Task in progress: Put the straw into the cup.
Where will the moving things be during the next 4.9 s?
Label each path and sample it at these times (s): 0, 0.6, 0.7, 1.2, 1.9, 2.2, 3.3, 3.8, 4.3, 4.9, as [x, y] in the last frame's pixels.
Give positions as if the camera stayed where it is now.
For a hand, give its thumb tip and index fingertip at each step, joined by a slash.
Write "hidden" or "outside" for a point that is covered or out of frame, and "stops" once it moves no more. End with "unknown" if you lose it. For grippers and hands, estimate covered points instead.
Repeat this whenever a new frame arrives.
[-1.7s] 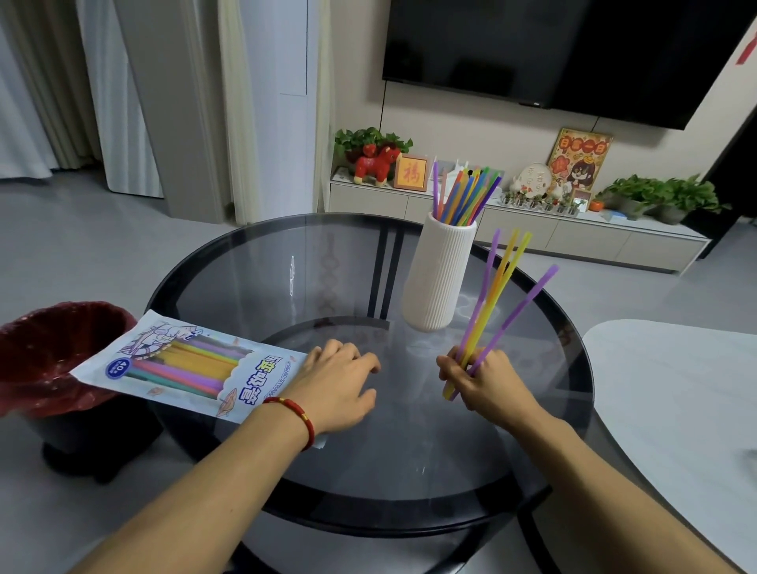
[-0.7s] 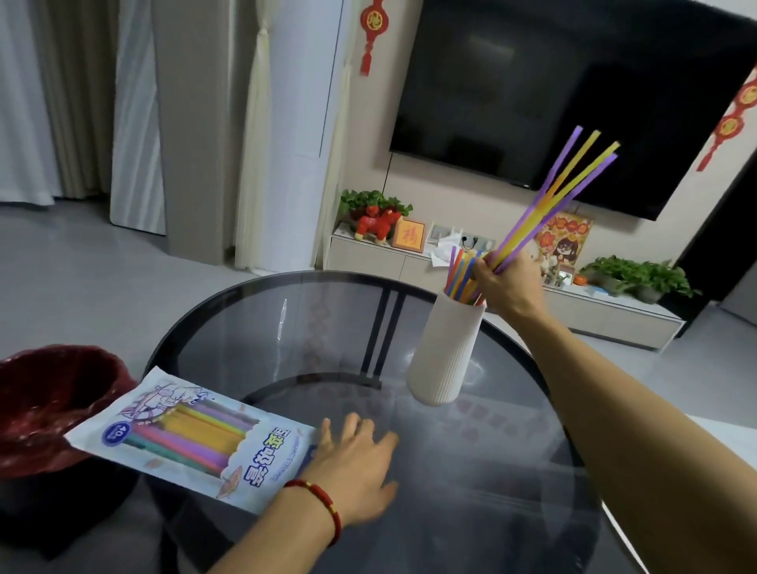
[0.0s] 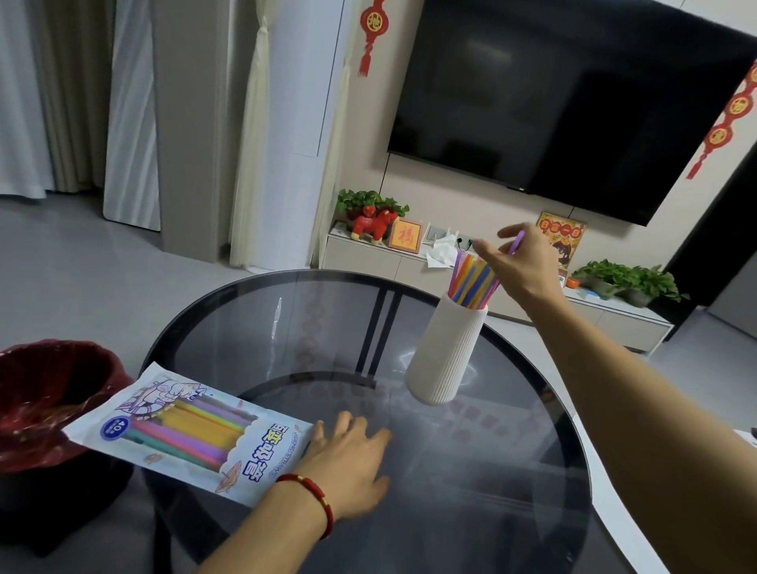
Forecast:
bunch of yellow and orange straws: [199, 427] [199, 427] [199, 427] [240, 391] [400, 452] [424, 433] [526, 386] [535, 392] [545, 248] [475, 286]
bunch of green, purple and red straws: [175, 446] [175, 446] [173, 445] [227, 409] [205, 465] [207, 449] [227, 445] stops
plastic straw wrapper: [196, 437] [196, 437] [209, 437] [259, 398] [249, 445] [241, 444] [237, 450] stops
left hand: [383, 473]/[383, 433] [349, 532]/[362, 408] [312, 551]/[346, 416] [334, 451]/[396, 387] [334, 490]/[380, 393] [371, 504]/[358, 412] [395, 475]/[392, 449] [396, 471]/[393, 443] [397, 471]/[395, 443] [395, 480]/[390, 430]
right hand: [477, 238]/[501, 236] [520, 234]/[506, 231] [509, 268]/[494, 264] [410, 442]/[392, 439] [421, 443]/[416, 449] [471, 419]/[467, 416] [491, 391]/[488, 416] [486, 394]/[473, 415] [499, 259]/[486, 285] [486, 248]/[511, 208]

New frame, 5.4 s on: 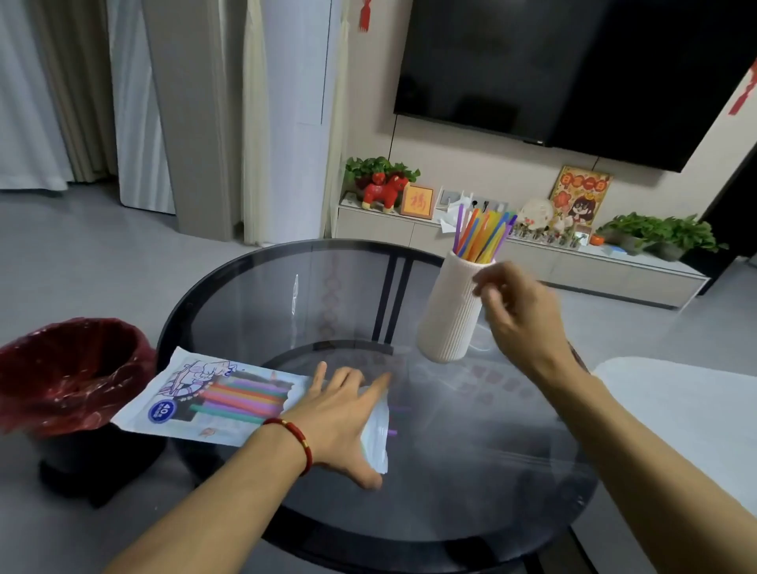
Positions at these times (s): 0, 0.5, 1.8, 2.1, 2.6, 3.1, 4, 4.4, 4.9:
bunch of green, purple and red straws: [240, 400] [265, 360] [432, 387] [439, 388] [497, 382] [526, 338] [478, 333] [479, 324] [490, 347]
plastic straw wrapper: [253, 406] [288, 355] [257, 400] [262, 409] [248, 404] [254, 409] stops
left hand: [379, 483]/[387, 371] [381, 448]/[414, 360] [405, 396]/[392, 387] [411, 396]/[400, 388] [408, 409]/[390, 412] [495, 436]/[474, 363] [470, 373]/[474, 397] [472, 362]/[472, 383] [472, 414]/[462, 401]
right hand: [490, 280]/[478, 280] [418, 404]/[403, 422] [519, 349]/[465, 369] [450, 371]/[431, 370] [504, 353]/[499, 368] [497, 319]/[513, 319] [450, 323]/[470, 348] [456, 313]/[461, 333] [460, 347]/[473, 364]

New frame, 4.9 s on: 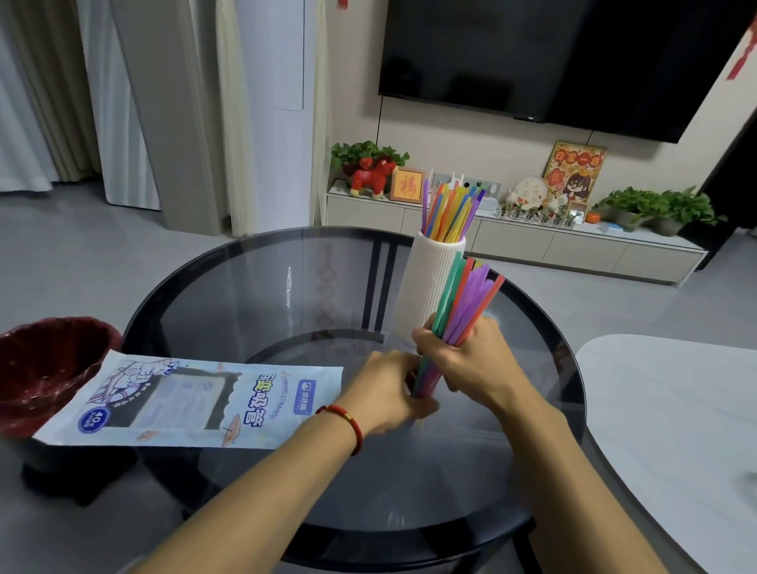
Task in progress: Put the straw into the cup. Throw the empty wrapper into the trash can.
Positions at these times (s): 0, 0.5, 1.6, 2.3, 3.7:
bunch of green, purple and red straws: [452, 329] [511, 327] [472, 170] [441, 218] hidden
plastic straw wrapper: [199, 404] [199, 404] [203, 383] [212, 391] outside
left hand: [441, 399]/[430, 387] [364, 374]/[366, 359] [367, 402]/[365, 386] [352, 458]/[357, 360] outside
right hand: [426, 331]/[441, 348] [496, 304]/[485, 323] [451, 175]/[467, 191] [439, 199]/[447, 187] [63, 330]/[65, 357]

